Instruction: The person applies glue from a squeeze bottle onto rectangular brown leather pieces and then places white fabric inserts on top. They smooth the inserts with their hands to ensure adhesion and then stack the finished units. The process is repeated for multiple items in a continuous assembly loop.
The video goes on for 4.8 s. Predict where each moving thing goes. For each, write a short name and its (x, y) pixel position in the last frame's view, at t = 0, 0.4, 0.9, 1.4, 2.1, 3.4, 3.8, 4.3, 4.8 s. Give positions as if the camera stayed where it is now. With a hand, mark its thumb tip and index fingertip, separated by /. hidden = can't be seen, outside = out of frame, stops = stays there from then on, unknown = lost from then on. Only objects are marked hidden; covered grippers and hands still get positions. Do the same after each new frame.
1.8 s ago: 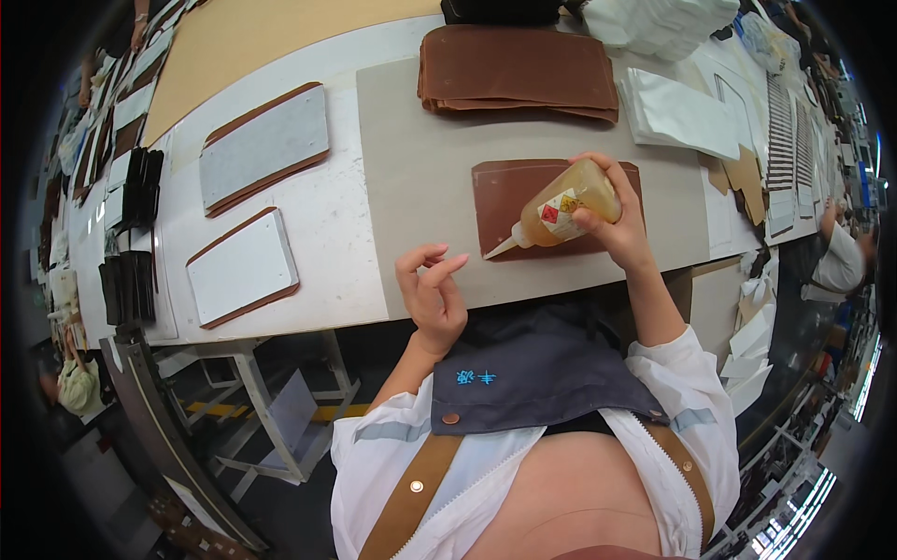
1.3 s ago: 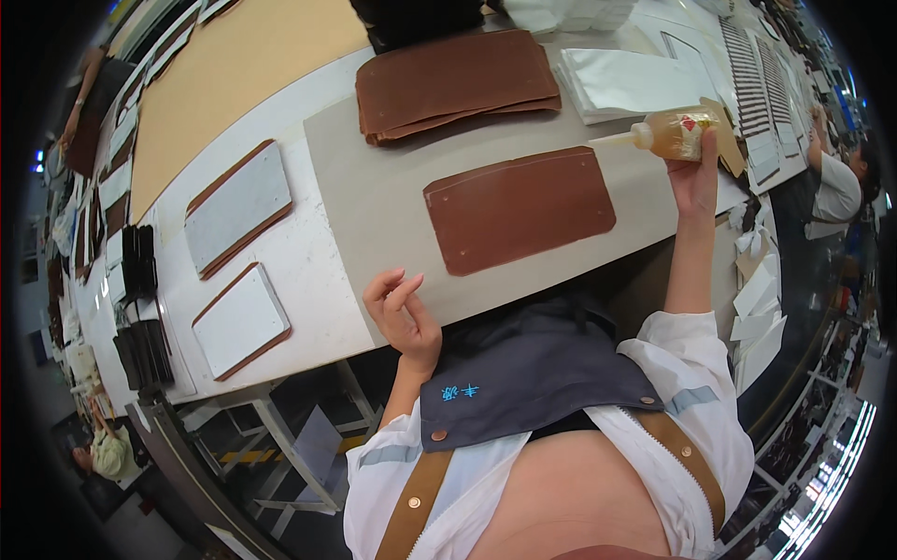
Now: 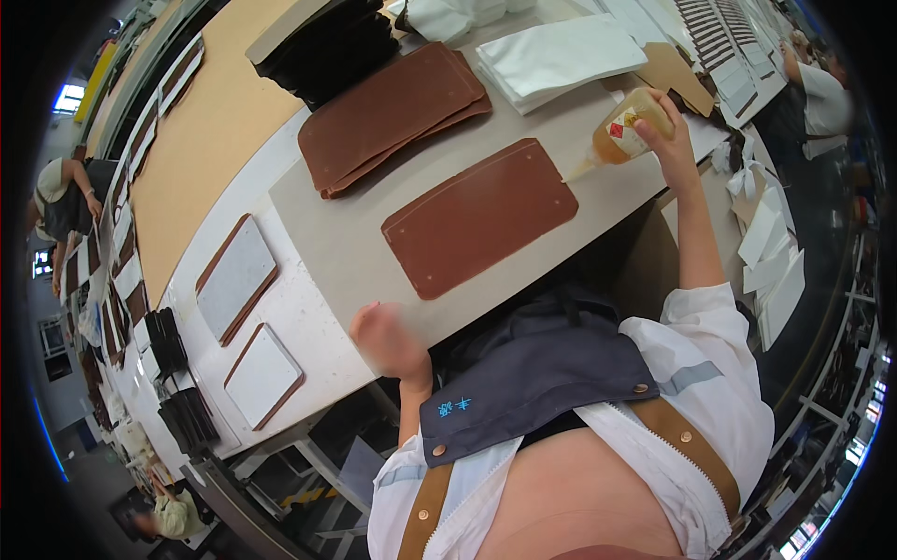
amber glue squeeze bottle: (629, 129) (653, 161) (658, 222) (641, 238) (572, 272) (666, 112) stops
left hand: (387, 319)/(391, 308) (386, 318)/(389, 306) (385, 318)/(387, 304) (384, 318)/(387, 305) (386, 318)/(389, 305) (382, 319)/(379, 305) (383, 317)/(381, 303) (435, 208)/(447, 185) (505, 97)/(517, 74)
right hand: (633, 119)/(635, 96) (666, 148)/(663, 130) (670, 222)/(683, 207) (639, 241)/(673, 221) (569, 287)/(607, 240) (671, 110)/(645, 92) (640, 121)/(621, 103) (535, 82)/(541, 79) (582, 37)/(577, 42)

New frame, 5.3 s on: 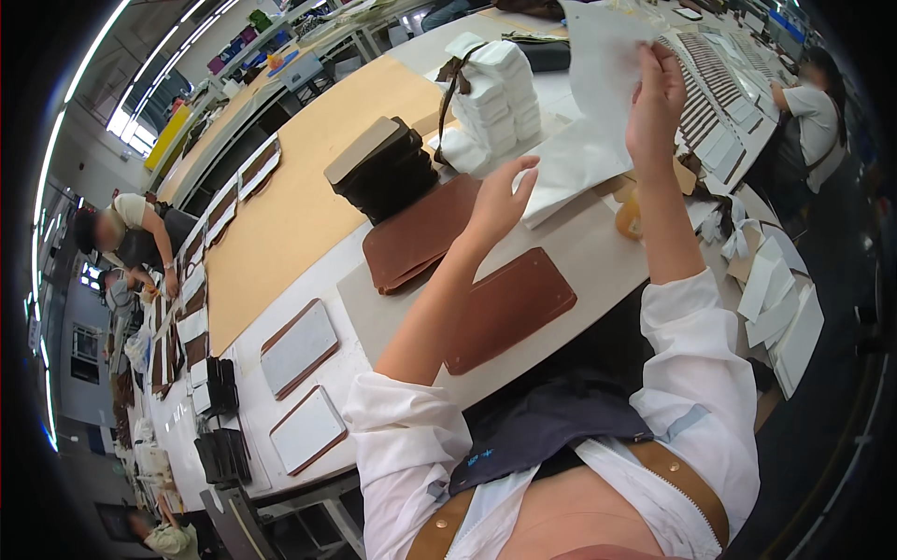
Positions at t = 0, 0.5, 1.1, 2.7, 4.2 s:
white fabric insert: (607, 73) (634, 85) (450, 240) (497, 308) (502, 310)
left hand: (537, 181)/(537, 166) (568, 185)/(560, 166) (431, 216)/(443, 218) (441, 339)/(424, 317) (454, 344)/(441, 330)
right hand: (644, 49)/(636, 43) (663, 46)/(656, 35) (510, 272)/(512, 171) (558, 268)/(555, 267) (558, 265)/(556, 265)

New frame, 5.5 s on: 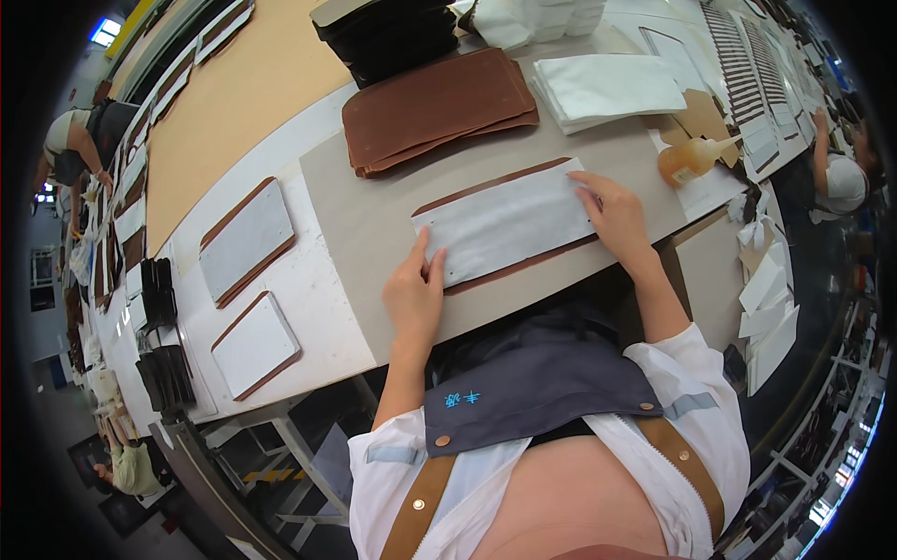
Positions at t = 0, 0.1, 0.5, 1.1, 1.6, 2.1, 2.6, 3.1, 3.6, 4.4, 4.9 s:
left hand: (441, 254)/(427, 231) (441, 254)/(427, 231) (439, 254)/(425, 232) (438, 255)/(422, 232) (439, 257)/(423, 231) (438, 257)/(422, 232) (438, 257)/(423, 231) (443, 257)/(427, 229) (431, 258)/(415, 232) (477, 319)/(444, 255) (489, 300)/(461, 237)
right hand: (582, 191)/(576, 177) (581, 192)/(575, 178) (580, 193)/(576, 178) (579, 194)/(576, 177) (584, 203)/(574, 176) (583, 202)/(575, 177) (586, 208)/(586, 178) (590, 213)/(590, 187) (588, 212)/(589, 184) (476, 319)/(459, 247) (519, 283)/(526, 203)

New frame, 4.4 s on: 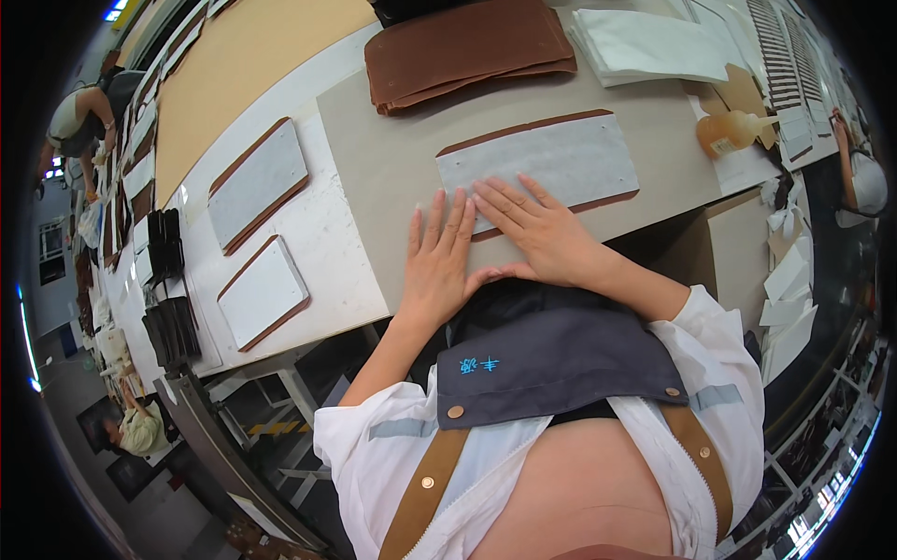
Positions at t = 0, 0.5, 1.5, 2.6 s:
rectangular brown leather piece: (584, 206) (584, 206) (584, 206) (463, 172)
white fabric insert: (538, 168) (538, 170) (537, 168) (459, 166)
left hand: (498, 271)/(468, 201) (512, 252)/(487, 183) (488, 223)/(442, 167) (367, 188)/(367, 192)
right hand: (498, 271)/(485, 193) (546, 236)/(559, 152) (596, 193)/(621, 126) unknown

